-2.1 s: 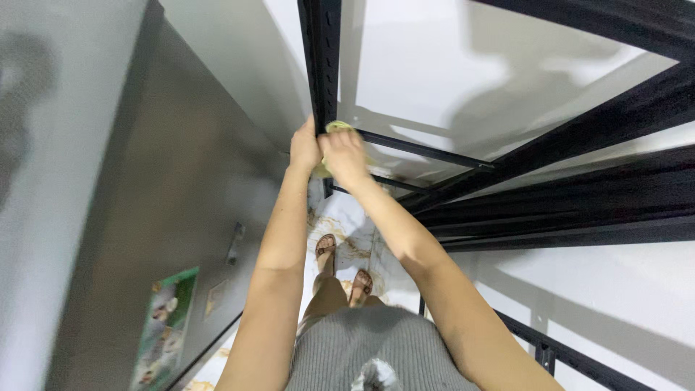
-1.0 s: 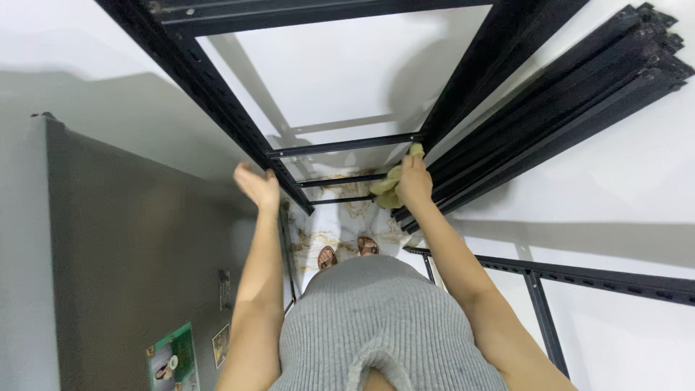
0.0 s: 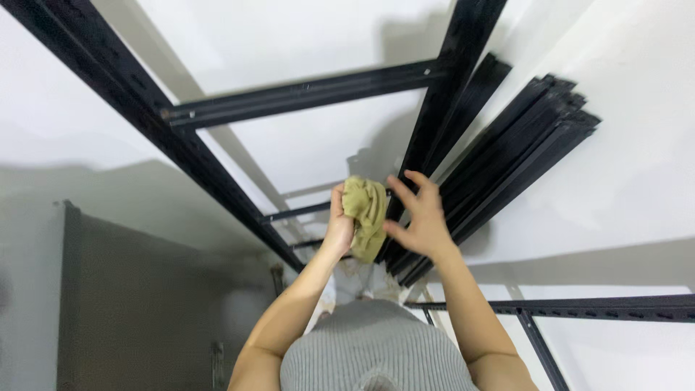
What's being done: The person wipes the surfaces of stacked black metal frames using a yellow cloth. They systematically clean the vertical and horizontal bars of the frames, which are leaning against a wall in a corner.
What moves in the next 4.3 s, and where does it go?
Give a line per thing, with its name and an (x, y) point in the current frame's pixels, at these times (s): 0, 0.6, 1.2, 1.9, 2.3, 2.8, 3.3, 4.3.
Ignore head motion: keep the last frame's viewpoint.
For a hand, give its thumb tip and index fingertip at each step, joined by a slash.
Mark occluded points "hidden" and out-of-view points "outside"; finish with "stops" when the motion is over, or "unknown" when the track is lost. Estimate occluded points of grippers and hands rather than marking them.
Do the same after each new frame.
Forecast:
yellow cloth: (365, 214) (434, 60) (220, 123) (431, 86) outside outside outside (418, 158)
left hand: (362, 201)/(360, 187) (270, 110)/(257, 96) (256, 100)/(257, 90) (255, 109)/(253, 108) (370, 128)/(365, 132) (413, 83)/(404, 82) (417, 54)/(411, 53) (201, 188)/(221, 169)
right hand: (382, 225)/(388, 186) (436, 87)/(435, 61) (194, 139)/(154, 118) (431, 97)/(428, 67) outside (466, 5)/outside unknown

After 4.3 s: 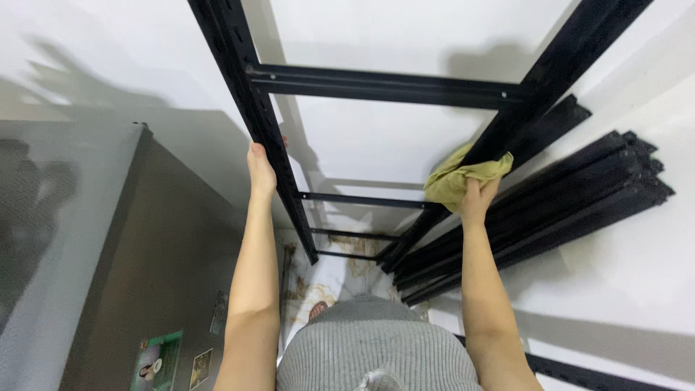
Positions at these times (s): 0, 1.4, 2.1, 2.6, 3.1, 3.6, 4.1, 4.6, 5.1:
yellow cloth: (462, 179) outside outside outside outside outside outside outside outside
black ladder-shaped metal frame: (375, 152) outside outside outside outside outside outside outside outside
left hand: (253, 146)/(274, 135) (472, 273)/(492, 277) (492, 310)/(510, 319) (543, 372)/(555, 377) outside outside/(606, 389) outside (534, 365)/(550, 373) (544, 353)/(566, 330)
right hand: (472, 174)/(486, 160) outside outside outside outside outside outside outside outside

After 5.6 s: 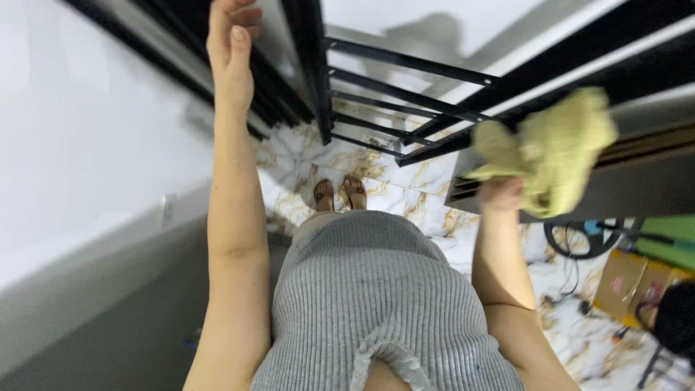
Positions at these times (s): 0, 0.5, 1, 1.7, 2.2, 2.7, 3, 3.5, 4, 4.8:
yellow cloth: (552, 150) (318, 139) (246, 128) (220, 126) (241, 114) (249, 118) outside outside outside outside
loose black metal rail: (163, 63) (163, 63) (163, 63) outside outside outside outside stops
left hand: (240, 30)/outside (138, 148)/(135, 144) (93, 60)/(66, 48) (127, 61)/(118, 64) (181, 10)/outside outside outside outside outside outside
right hand: (520, 183)/(527, 145) (319, 135)/(314, 125) (246, 129)/(245, 109) (212, 122)/(226, 93) (236, 102)/(255, 80) (247, 104)/(263, 80) (102, 9)/outside outside outside outside

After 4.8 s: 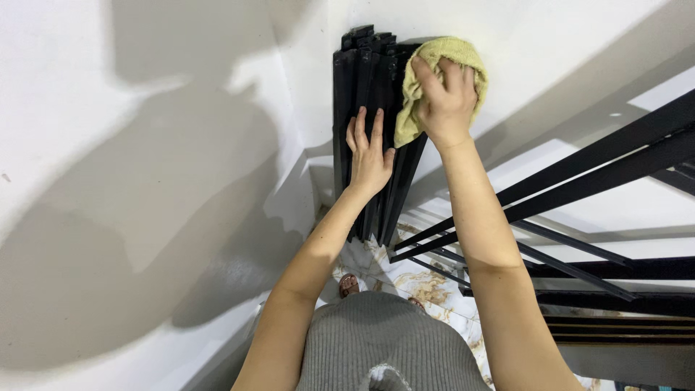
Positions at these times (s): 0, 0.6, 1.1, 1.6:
yellow cloth: (440, 78) (415, 56) (420, 152) (424, 217)
right hand: (437, 84)/(421, 56) (349, 62)/(358, 37) unknown

